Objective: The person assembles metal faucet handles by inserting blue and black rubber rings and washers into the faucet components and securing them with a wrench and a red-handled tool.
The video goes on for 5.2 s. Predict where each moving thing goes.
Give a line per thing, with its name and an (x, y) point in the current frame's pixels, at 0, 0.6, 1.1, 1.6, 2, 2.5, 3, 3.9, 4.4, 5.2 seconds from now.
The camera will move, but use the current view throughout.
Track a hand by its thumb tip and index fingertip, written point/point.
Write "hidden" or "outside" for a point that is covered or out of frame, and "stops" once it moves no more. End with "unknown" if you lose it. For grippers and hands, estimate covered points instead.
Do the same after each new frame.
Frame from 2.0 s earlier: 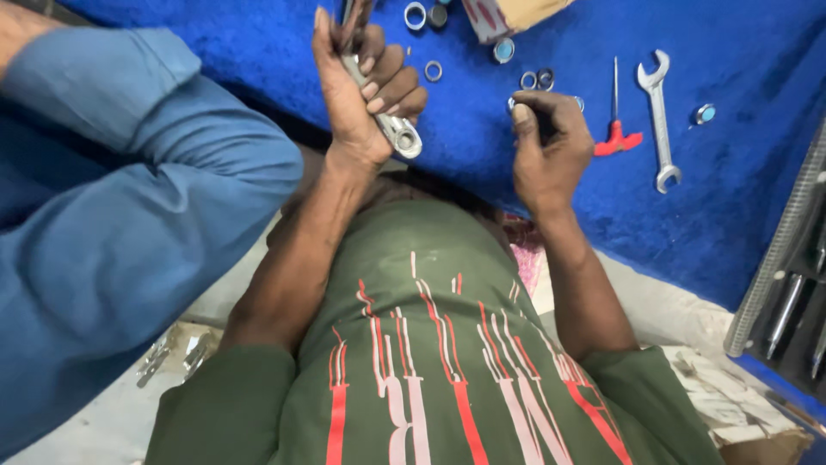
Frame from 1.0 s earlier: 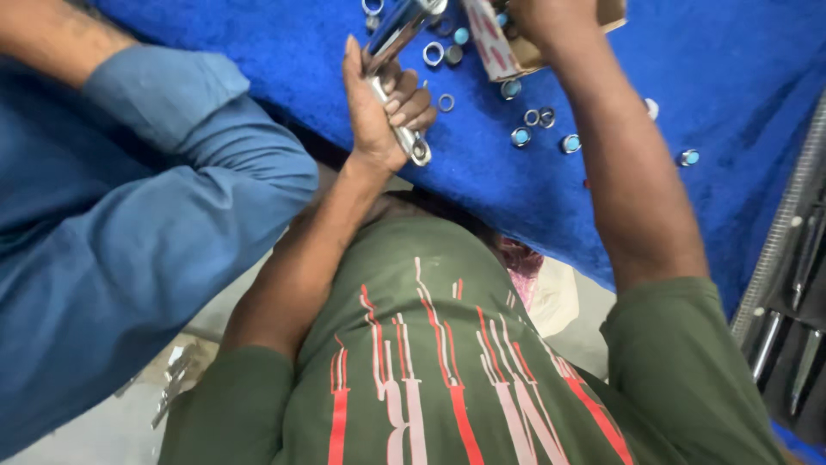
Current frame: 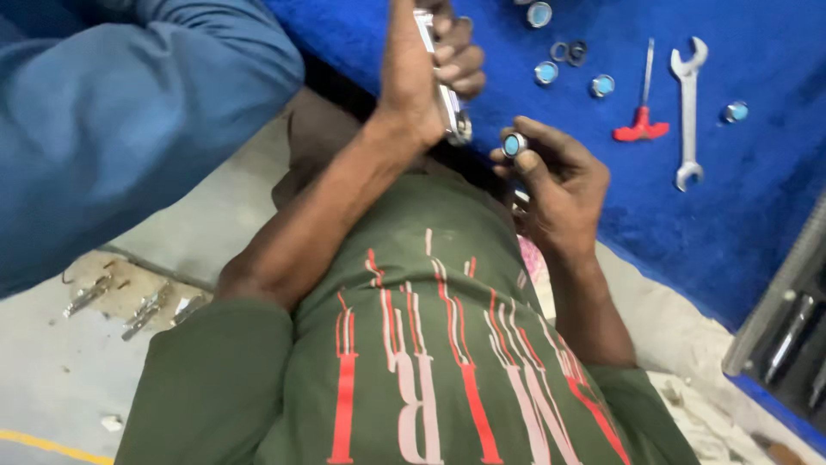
chrome faucet body: (432, 45) (444, 61) (449, 69) (442, 74) (450, 81) (438, 78) (525, 101) (532, 55) (552, 104) (538, 34)
chrome aerator with blue insert: (514, 145) (459, 148) (461, 142) (449, 145) (457, 149) (458, 155) hidden hidden hidden (528, 164)
left hand: outside/(434, 33) (421, 9)/(450, 57) (432, 13)/(454, 57) (430, 19)/(447, 60) (435, 23)/(452, 66) (414, 25)/(448, 64) (482, 106)/(473, 108) (465, 63)/(485, 96) (482, 86)/(483, 110) outside/(535, 61)
right hand: (517, 153)/(522, 122) (466, 161)/(458, 144) (476, 148)/(475, 129) (467, 151)/(456, 141) (463, 149)/(466, 135) (457, 141)/(470, 138) (445, 126)/(443, 132) (486, 138)/(483, 149) (481, 126)/(477, 136) (663, 145)/(698, 117)

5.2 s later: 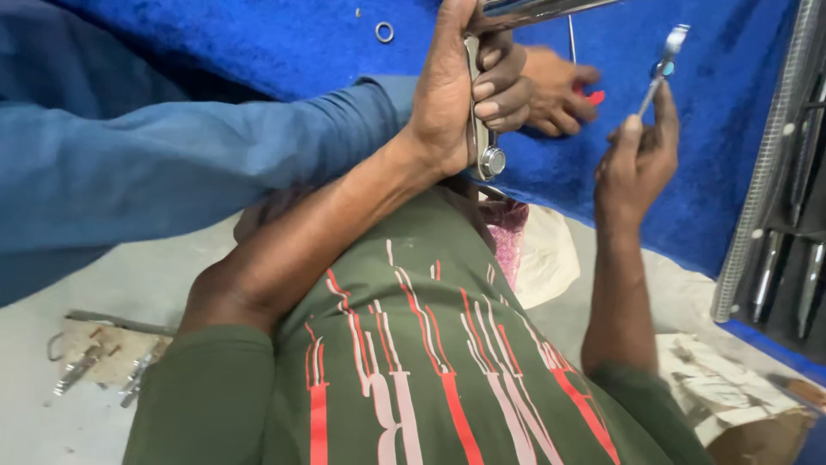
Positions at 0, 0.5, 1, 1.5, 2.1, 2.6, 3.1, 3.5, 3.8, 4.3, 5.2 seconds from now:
chrome faucet body: (480, 32) (481, 31) (467, 28) (444, 37) (463, 50) (437, 57) (400, 49) (422, 60) (435, 68) (431, 70) (417, 48)
silver open-end wrench: (652, 97) (585, 181) (562, 168) (587, 159) (551, 166) (488, 196) (500, 190) (527, 162) (523, 155) (478, 201) (555, 176)
chrome aerator with blue insert: (493, 161) (507, 150) (497, 122) (487, 98) (479, 132) (469, 130) (448, 107) (454, 129) (452, 142) (456, 136) (458, 104)
left hand: outside/(483, 59) outside/(485, 46) outside/(472, 25) outside/(440, 9) outside/(470, 25) outside/(445, 31) outside/(410, 40) outside/(419, 26) (443, 0)/(442, 37) outside/(428, 41) outside/(404, 17)
right hand: (630, 121)/(661, 89) (565, 208)/(597, 172) (552, 198)/(571, 160) (562, 179)/(593, 133) (540, 167)/(536, 151) (487, 181)/(478, 210) (512, 163)/(489, 186) (504, 157)/(521, 175) (507, 153)/(521, 164) (479, 174)/(479, 214) (555, 156)/(533, 152)

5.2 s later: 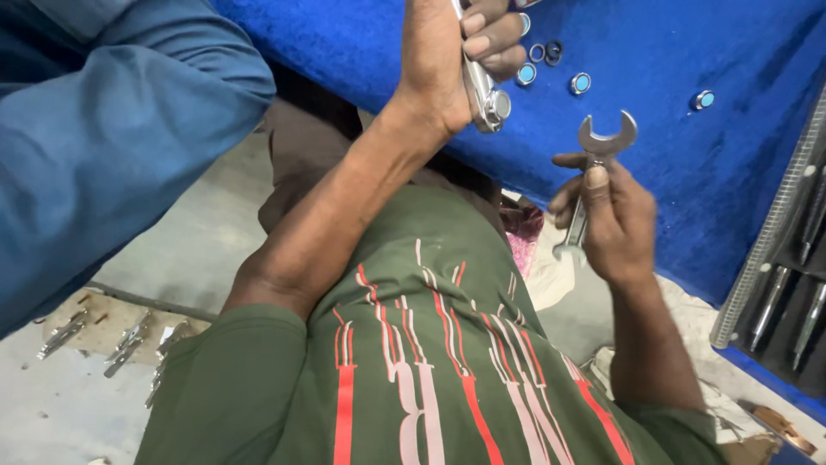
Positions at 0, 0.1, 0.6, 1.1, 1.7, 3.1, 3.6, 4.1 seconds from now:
chrome faucet body: (467, 45) (471, 49) (500, 94) (525, 72) (544, 76) (523, 93) (519, 100) (537, 105)
silver open-end wrench: (589, 187) (592, 182) (565, 176) (554, 179) (541, 184) (562, 188) (564, 187) (554, 194)
chrome aerator with blue insert: (499, 106) (497, 120) (497, 180) (493, 183) (482, 194) (483, 188) (485, 180) (490, 194)
left hand: outside/(460, 12) outside/(470, 17) (519, 40)/(519, 80) (514, 36)/(521, 92) (526, 38)/(535, 101) (523, 56)/(541, 98) (525, 61)/(537, 104) (532, 77)/(547, 113)
right hand: (589, 168)/(564, 161) (593, 163)/(566, 169) (544, 171)/(564, 177) (531, 175)/(552, 179) (516, 191)/(534, 178) (544, 178)/(552, 207) (533, 183)/(539, 199) (524, 196)/(536, 204)

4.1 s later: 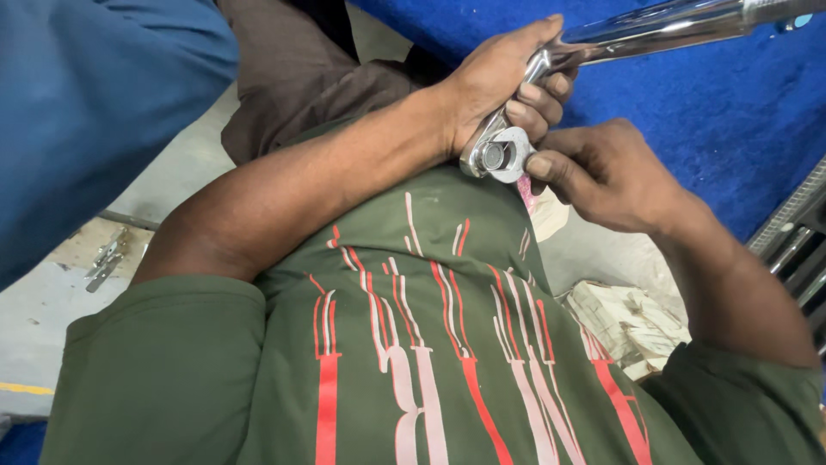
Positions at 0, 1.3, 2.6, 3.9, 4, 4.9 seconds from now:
chrome faucet body: (561, 54) outside (538, 46) (633, 32) (635, 97) outside
silver open-end wrench: (568, 163) (599, 152) (569, 162) (640, 122) (641, 125) (654, 156)
chrome aerator with blue insert: (493, 156) (532, 69) (509, 131) (493, 166) (491, 184) hidden
left hand: (560, 17)/(571, 65) outside outside/(582, 17) outside/(605, 37) (602, 46)/(614, 102) (516, 2)/outside
right hand: (534, 163)/(544, 172) (637, 142)/(600, 143) (555, 148)/(550, 169) (654, 127)/(728, 62) (661, 137)/(744, 62) outside

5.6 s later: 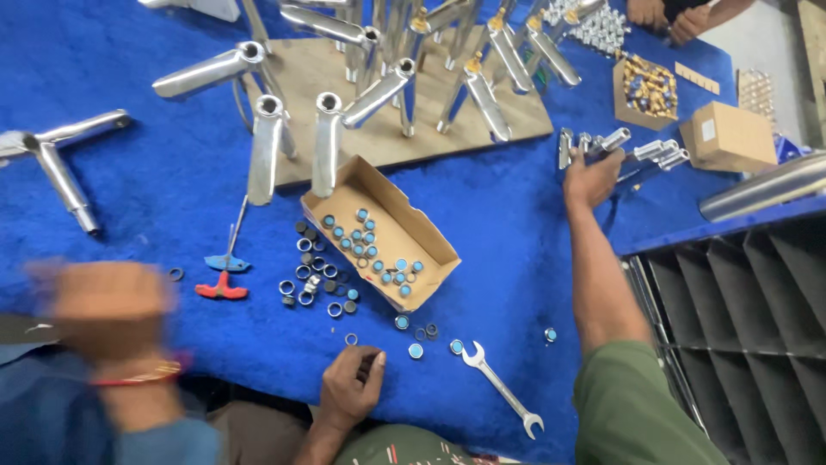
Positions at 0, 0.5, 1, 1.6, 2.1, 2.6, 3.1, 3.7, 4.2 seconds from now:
chrome faucet body: hidden hidden hidden hidden hidden hidden hidden (593, 281) (547, 305)
left hand: (381, 354)/(375, 352) (502, 411)/(495, 410) (356, 337)/(356, 338) (320, 374)/(322, 374) (299, 401)/(300, 401) (314, 393)/(317, 391) (452, 365)/(447, 365) (458, 356)/(454, 356) (454, 354)/(451, 344)
right hand: (576, 149)/(612, 147) (583, 193)/(609, 187) (568, 355)/(572, 356) (485, 310)/(500, 297) (371, 303)/(398, 285) (460, 344)/(477, 334) (559, 297)/(589, 286) (577, 275)/(612, 270) (547, 321)/(558, 312)

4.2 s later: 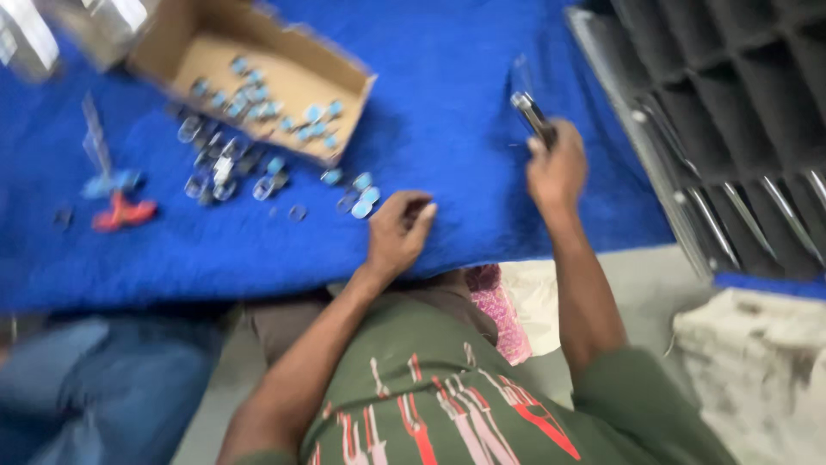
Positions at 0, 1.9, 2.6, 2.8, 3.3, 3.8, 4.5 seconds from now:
chrome faucet body: (536, 120) (231, 251) (255, 260) (266, 258) (267, 257) (277, 249) (287, 241)
chrome aerator with blue insert: hidden hidden (346, 268) (349, 265) (351, 270) (318, 284) (295, 296)
left hand: (434, 208)/(429, 197) (193, 229)/(227, 249) (233, 218)/(247, 247) (247, 214)/(254, 244) (253, 215)/(257, 244) (244, 221)/(273, 233) (255, 217)/(290, 227)

